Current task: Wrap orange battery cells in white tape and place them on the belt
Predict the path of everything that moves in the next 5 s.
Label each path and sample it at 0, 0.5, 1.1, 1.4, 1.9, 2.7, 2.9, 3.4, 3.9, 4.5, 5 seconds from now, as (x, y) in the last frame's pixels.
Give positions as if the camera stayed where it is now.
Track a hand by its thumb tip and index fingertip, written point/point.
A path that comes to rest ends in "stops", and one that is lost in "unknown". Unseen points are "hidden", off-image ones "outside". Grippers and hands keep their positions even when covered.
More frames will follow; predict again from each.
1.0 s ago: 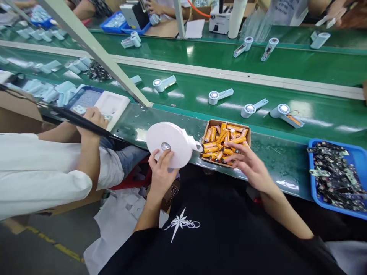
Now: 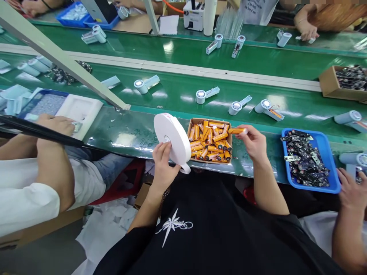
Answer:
white tape roll: (171, 139) (190, 143) (188, 143) (197, 158) (259, 145) (282, 146) (282, 146) (282, 146) (234, 145) (183, 129) (172, 135)
orange battery cell: (237, 131) (231, 137) (218, 140) (232, 132) (292, 156) (260, 113) (254, 114) hidden hidden (299, 114) (299, 114)
light blue fan housing: (239, 105) (239, 105) (239, 105) (239, 105) (239, 105) (258, 114) (256, 114) (256, 113) (260, 105) (290, 110) (290, 110)
left hand: (179, 160)/(173, 143) (188, 161)/(189, 148) (176, 157)/(188, 146) (202, 170)/(201, 155) (243, 139)/(235, 135) (252, 113)/(252, 114) (254, 111)/(254, 112) (260, 110)/(259, 111) (209, 154)/(213, 145) (188, 151)/(183, 137) (186, 155)/(176, 137)
right hand: (238, 134)/(237, 130) (244, 140)/(237, 125) (218, 150)/(214, 138) (238, 129)/(237, 124) (300, 156)/(317, 157) (265, 115)/(265, 108) (259, 118)/(258, 110) (252, 119)/(254, 116) (266, 109)/(264, 108) (203, 176)/(211, 182) (222, 136)/(218, 133)

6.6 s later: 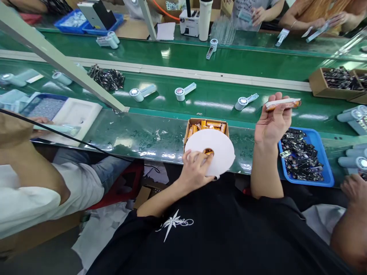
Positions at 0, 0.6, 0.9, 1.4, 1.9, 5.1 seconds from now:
white tape roll: (209, 152) (199, 138) stops
orange battery cell: (283, 105) (238, 133) (276, 151) (321, 141) (278, 104) hidden
light blue fan housing: (245, 102) (245, 102) (245, 102) (261, 103) (247, 112) (261, 110)
left hand: (213, 172)/(211, 152) (225, 144)/(229, 143) (264, 147)/(254, 155) (256, 108)/(255, 104) (239, 112)/(241, 114) unknown
right hand: (269, 109)/(271, 101) (224, 151)/(223, 134) (244, 165)/(243, 159) (297, 148)/(306, 147) (262, 112)/(266, 102) (266, 117)/(264, 112)

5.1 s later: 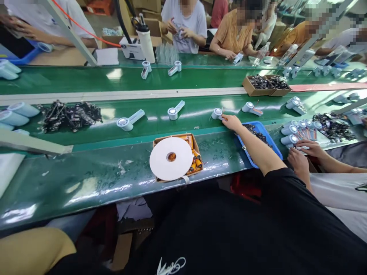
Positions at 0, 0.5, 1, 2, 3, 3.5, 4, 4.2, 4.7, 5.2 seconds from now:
white tape roll: (171, 157) (171, 157) (171, 157) (136, 150) (153, 156) (166, 158) (158, 152) (159, 149) (184, 151) (191, 147)
orange battery cell: hidden (222, 111) (249, 111) stops
orange battery cell: hidden hidden hidden (183, 146) (187, 138) (191, 146) (186, 154) (194, 140) (231, 131) (247, 127)
light blue fan housing: (218, 115) (218, 107) (240, 108) stops
light blue fan housing: (175, 111) (175, 111) (175, 111) (175, 111) (175, 111) (175, 111) (175, 111) (175, 111) (175, 111) (211, 102)
right hand: (224, 119)/(222, 115) (222, 114)/(222, 110) (209, 131)/(205, 134) (188, 157)/(184, 153) (191, 140)/(193, 128) (192, 153)/(199, 148) (187, 158)/(182, 143) (190, 141)/(191, 130) (227, 134)/(231, 125) (235, 138)/(240, 143)

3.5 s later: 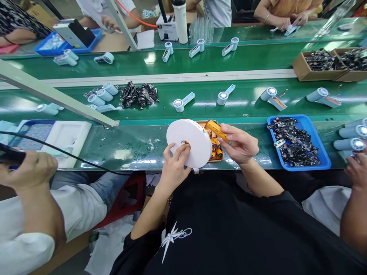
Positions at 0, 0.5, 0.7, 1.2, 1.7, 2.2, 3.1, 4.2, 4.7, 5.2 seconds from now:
white tape roll: (189, 143) (182, 137) (183, 133) (206, 139) (214, 135) (214, 135) (214, 135) (174, 135) (170, 140) (171, 139)
orange battery cell: (218, 131) (213, 136) (221, 124) (255, 127) (261, 134) (258, 107) hidden (275, 103) stops
light blue fan housing: (225, 95) (225, 95) (225, 95) (225, 95) (238, 91) (229, 105) (233, 103) (263, 102) stops
left hand: (187, 162)/(191, 147) (177, 155)/(188, 140) (194, 154)/(191, 135) (210, 155)/(207, 142) (244, 98)/(241, 90) (228, 103)/(228, 104) (237, 99)/(236, 102) (183, 156)/(175, 141) (183, 159)/(171, 142) (180, 157)/(174, 140)
right hand: (215, 142)/(224, 137) (210, 145)/(206, 130) (215, 128)/(216, 118) (258, 126)/(265, 115) (267, 132)/(272, 138) (258, 107)/(260, 98) (235, 109)/(234, 107) (203, 186)/(211, 188) (205, 129)/(203, 125) (216, 116)/(210, 112)

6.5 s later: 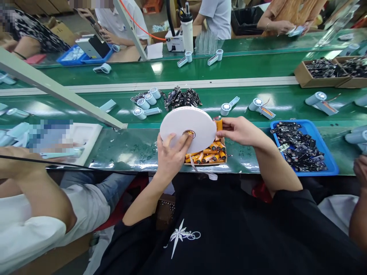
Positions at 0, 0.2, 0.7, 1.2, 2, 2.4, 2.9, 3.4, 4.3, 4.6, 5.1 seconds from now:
white tape roll: (188, 131) (193, 133) (199, 145) (203, 142) (203, 142) (203, 142) (203, 142) (201, 145) (177, 132) (159, 138) (176, 145)
orange battery cell: (219, 128) (236, 119) (291, 88) (301, 62) hidden hidden (252, 103) (259, 107) stops
light blue fan housing: (229, 106) (229, 106) (229, 106) (240, 109) (240, 106) (245, 104) (245, 108) (253, 104) stops
left hand: (184, 148)/(193, 135) (202, 153)/(200, 136) (217, 132)/(219, 124) (232, 113)/(233, 114) (238, 106)/(237, 108) (241, 105)/(241, 108) (244, 105)/(245, 107) (214, 154)/(217, 147) (183, 152)/(178, 141) (178, 158)/(166, 143) (182, 165)/(174, 146)
right hand: (215, 134)/(212, 130) (227, 119)/(226, 112) (271, 116)/(283, 108) (264, 102)/(269, 93) (237, 115)/(235, 111) (237, 111)/(237, 113) (242, 111)/(242, 111) (255, 103)/(256, 99) (198, 187)/(203, 189) (202, 148)/(201, 143) (211, 132)/(216, 126)

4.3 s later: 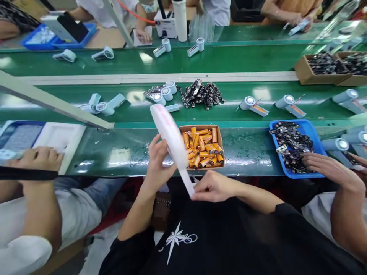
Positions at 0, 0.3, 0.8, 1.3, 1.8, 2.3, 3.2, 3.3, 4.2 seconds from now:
white tape roll: (169, 136) (149, 143) (169, 149) (174, 149) (172, 145) (180, 143) (183, 141) (183, 141) (199, 156)
orange battery cell: hidden hidden (204, 136) (210, 148) (206, 146) (212, 138) (214, 136) (215, 135) (231, 121)
left hand: (177, 159)/(171, 147) (171, 166)/(157, 149) (176, 171)/(167, 152) (169, 169)/(177, 154) (167, 164)/(179, 152) (179, 162)/(190, 150) (180, 162)/(192, 147) (180, 162)/(190, 146) (195, 112)/(196, 110)
right hand: (194, 200)/(199, 200) (198, 152)/(196, 147) (208, 137)/(213, 130) (212, 146)/(211, 137) (203, 150)/(198, 134) (209, 144)/(206, 130) (211, 143)/(208, 129) (211, 141)/(210, 128) (230, 123)/(237, 113)

